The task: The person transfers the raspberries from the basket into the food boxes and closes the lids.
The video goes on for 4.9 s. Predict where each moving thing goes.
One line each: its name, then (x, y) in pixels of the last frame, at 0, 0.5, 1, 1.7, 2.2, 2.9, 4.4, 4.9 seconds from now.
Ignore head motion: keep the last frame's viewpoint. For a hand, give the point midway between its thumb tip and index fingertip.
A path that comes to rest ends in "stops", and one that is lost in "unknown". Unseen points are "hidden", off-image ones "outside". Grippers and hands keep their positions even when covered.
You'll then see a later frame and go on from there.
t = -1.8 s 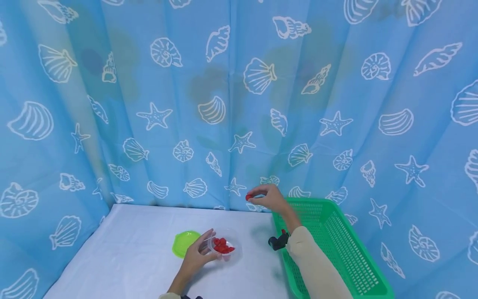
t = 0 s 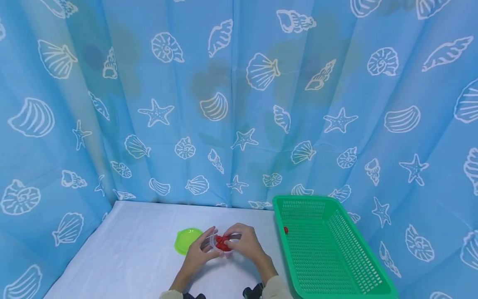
red raspberry: (286, 230) (286, 230) (286, 230) (286, 230) (286, 230) (287, 229) (259, 189) (235, 205)
right hand: (228, 234) (227, 237) (231, 217) (282, 194) (286, 217) (288, 225) (263, 188) (240, 203)

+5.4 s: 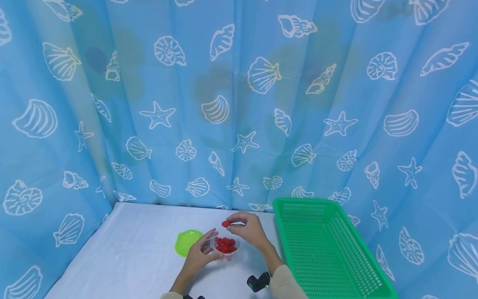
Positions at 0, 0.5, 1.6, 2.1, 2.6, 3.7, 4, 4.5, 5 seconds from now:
red raspberry: (226, 223) (226, 235) (226, 241) hidden hidden hidden hidden hidden hidden
lime green plastic lid: (189, 243) (189, 243) (189, 243) (189, 243) (189, 243) (192, 243) (200, 238) (213, 232) (218, 232)
left hand: (225, 235) (224, 235) (224, 235) (224, 235) (225, 238) (196, 236) (202, 232) (207, 219) (206, 219)
right hand: (230, 220) (232, 230) (230, 238) (240, 227) (243, 231) (241, 225) (242, 223) (244, 221) (246, 220)

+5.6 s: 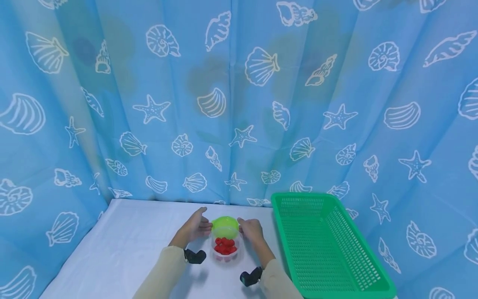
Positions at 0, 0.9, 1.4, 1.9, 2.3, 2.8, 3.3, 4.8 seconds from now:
lime green plastic lid: (225, 228) (229, 214) (229, 216) (226, 231) (226, 238) (226, 241) (225, 237) (227, 227)
left hand: (212, 212) (219, 207) (219, 209) (217, 222) (217, 228) (215, 229) (216, 222) (221, 221)
right hand: (244, 220) (247, 208) (247, 209) (243, 220) (244, 227) (243, 227) (242, 225) (242, 222)

